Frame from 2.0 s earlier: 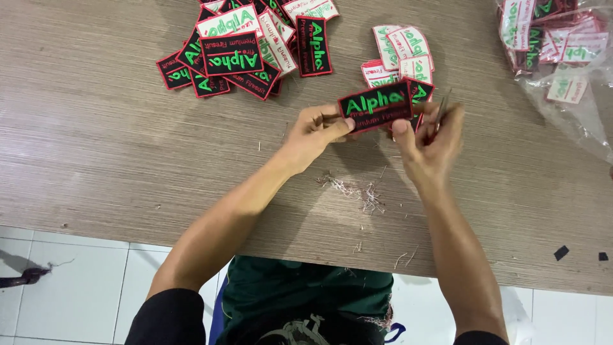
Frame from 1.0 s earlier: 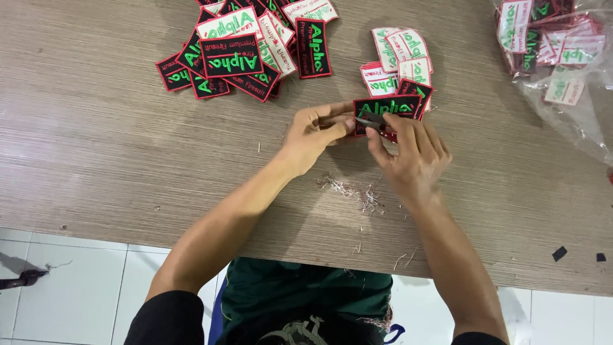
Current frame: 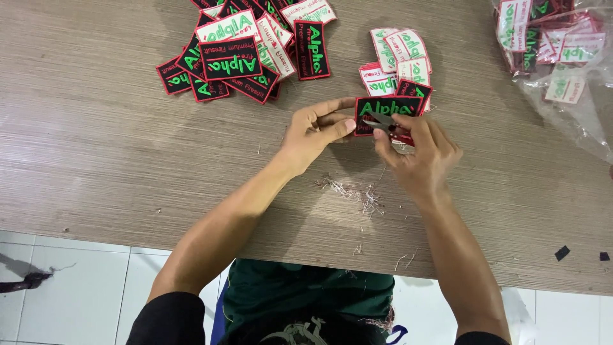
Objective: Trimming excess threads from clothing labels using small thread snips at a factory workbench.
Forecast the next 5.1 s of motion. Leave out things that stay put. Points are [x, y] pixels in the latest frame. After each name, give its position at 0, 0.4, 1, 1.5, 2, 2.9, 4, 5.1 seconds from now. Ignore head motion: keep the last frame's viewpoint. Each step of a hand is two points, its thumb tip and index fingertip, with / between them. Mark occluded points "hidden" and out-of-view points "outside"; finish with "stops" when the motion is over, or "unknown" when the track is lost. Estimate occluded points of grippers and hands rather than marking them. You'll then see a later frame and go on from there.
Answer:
red-handled thread snips: [388, 127] [388, 129] [385, 133] [384, 134] [425, 124] [381, 134] [383, 134] [400, 124]
black Alpha label with red border: [387, 115] [390, 116] [384, 118] [387, 124] [387, 123] [378, 117] [377, 122] [364, 117]
left hand: [355, 123]/[356, 101] [355, 125]/[356, 104] [352, 123]/[356, 105] [353, 123]/[357, 106] [356, 123]/[359, 104] [353, 121]/[351, 103] [352, 131]/[352, 104] [353, 126]/[351, 116]
right hand: [380, 128]/[394, 119] [378, 128]/[392, 120] [375, 134]/[389, 126] [376, 134]/[388, 130] [404, 115]/[407, 115] [367, 135]/[385, 127] [371, 133]/[386, 130] [396, 126]/[402, 114]

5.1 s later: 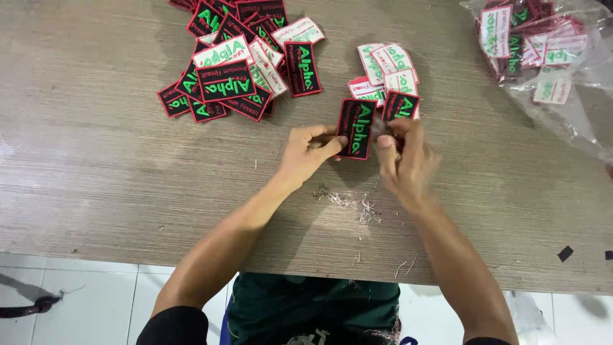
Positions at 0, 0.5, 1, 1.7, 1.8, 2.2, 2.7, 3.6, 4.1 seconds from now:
red-handled thread snips: [390, 135] [372, 139] [376, 142] [406, 133] [396, 138] [371, 145] [385, 135] [374, 140] [371, 145]
right hand: [385, 137]/[391, 125] [362, 142]/[380, 137] [367, 145]/[380, 140] [396, 126]/[392, 122] [389, 136]/[393, 129] [361, 146]/[377, 144] [371, 133]/[381, 132] [366, 145]/[384, 136] [365, 147]/[380, 141]

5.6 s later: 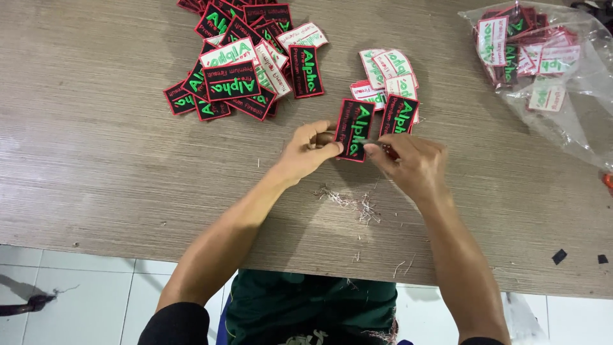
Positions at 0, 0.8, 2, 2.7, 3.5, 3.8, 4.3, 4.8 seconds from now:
red-handled thread snips: [383, 148] [390, 145] [374, 138] [372, 140] [389, 145] [386, 142] [379, 141] [370, 142]
black Alpha label with red border: [354, 130] [362, 123] [350, 137] [351, 146] stops
left hand: [345, 145]/[346, 124] [347, 165]/[351, 125] [344, 136]/[346, 128] [346, 142]/[349, 140] [343, 137]/[342, 137] [346, 139]/[347, 138] [347, 142]/[344, 150] [342, 142]/[342, 149]
right hand: [370, 146]/[382, 145] [369, 138]/[372, 153] [361, 139]/[379, 131] [361, 141]/[377, 134] [375, 139]/[387, 138] [372, 142]/[377, 139] [367, 141]/[382, 135] [363, 144]/[380, 140]

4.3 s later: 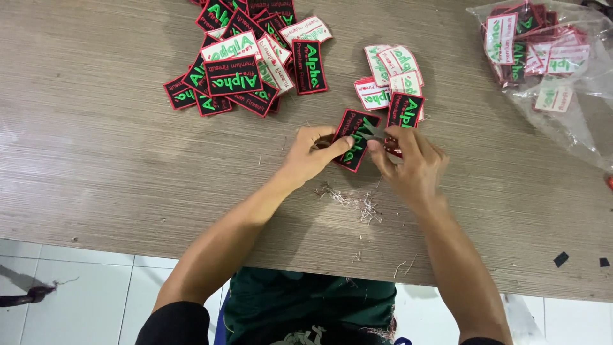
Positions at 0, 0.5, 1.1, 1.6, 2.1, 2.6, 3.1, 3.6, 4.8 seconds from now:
red-handled thread snips: [383, 140] [375, 141] [380, 145] [376, 146] [382, 140] [381, 142] [409, 141] [391, 147] [385, 145]
black Alpha label with red border: [353, 140] [352, 140] [351, 142] [352, 142] [352, 142] [352, 146] [358, 146] [345, 153] [347, 156]
left hand: [350, 140]/[347, 148] [345, 139]/[345, 146] [344, 143]/[346, 147] [347, 143]/[345, 147] [350, 143]/[348, 147] [350, 144]/[344, 155] [361, 147]/[354, 151] [343, 120]/[350, 124] [350, 139]/[346, 108]
right hand: [371, 139]/[387, 134] [367, 142]/[385, 139] [368, 145]/[381, 140] [366, 146]/[378, 146] [372, 141]/[388, 136] [369, 142]/[387, 138] [374, 140]/[397, 139] [356, 148]/[383, 151] [373, 141]/[387, 152]

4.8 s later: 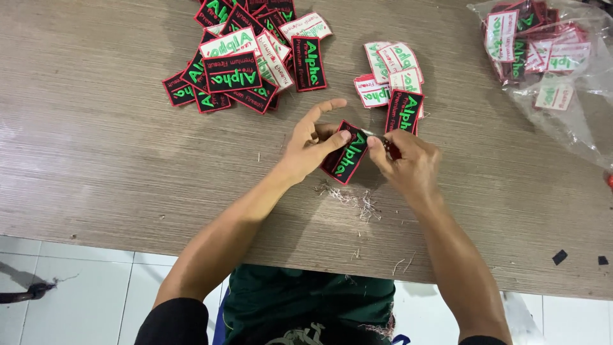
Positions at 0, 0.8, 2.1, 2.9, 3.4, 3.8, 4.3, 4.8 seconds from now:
red-handled thread snips: [384, 142] [424, 129] [434, 123] [448, 116] [406, 127] [409, 125] [401, 136] [385, 120]
black Alpha label with red border: [346, 152] [391, 134] [288, 68] stops
black Alpha label with red border: [403, 114] [403, 114] [406, 116] [420, 118] [357, 143] [360, 141] [356, 136] [351, 133]
left hand: [348, 136]/[345, 104] [364, 185]/[369, 177] [315, 108]/[322, 103] [373, 175]/[383, 163] [358, 136]/[357, 143] [357, 125]/[356, 140] [354, 127]/[351, 116] [351, 123]/[353, 131]
right hand: [372, 138]/[386, 149] [403, 116]/[400, 128] [425, 108]/[408, 112] [444, 98]/[435, 107] [397, 114]/[378, 113] [389, 111]/[381, 108] [423, 117]/[390, 122] [390, 119]/[379, 129]

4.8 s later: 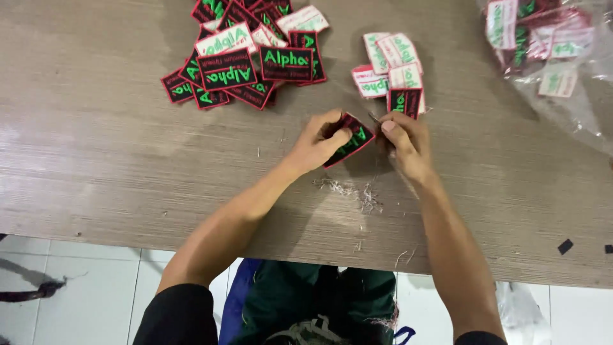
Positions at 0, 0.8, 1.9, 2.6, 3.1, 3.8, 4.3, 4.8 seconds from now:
red-handled thread snips: [380, 126] [396, 144] [391, 148] [373, 145] [377, 148] [369, 151] [394, 151] [382, 153]
black Alpha label with red border: [346, 139] [348, 157] [346, 155] [346, 152] [349, 155] [348, 157] [351, 158] [349, 167]
left hand: [347, 130]/[349, 137] [351, 149]/[350, 142] [354, 147]/[350, 158] [346, 137]/[354, 144] [352, 140]/[351, 135] [354, 139]/[354, 134] [352, 142]/[352, 137] [357, 151]/[356, 139]
right hand: [385, 124]/[375, 134] [379, 138]/[378, 140] [377, 138]/[370, 146] [366, 146]/[378, 137] [364, 148]/[380, 141] [363, 149]/[373, 148] [367, 145]/[389, 137] [363, 145]/[375, 142]

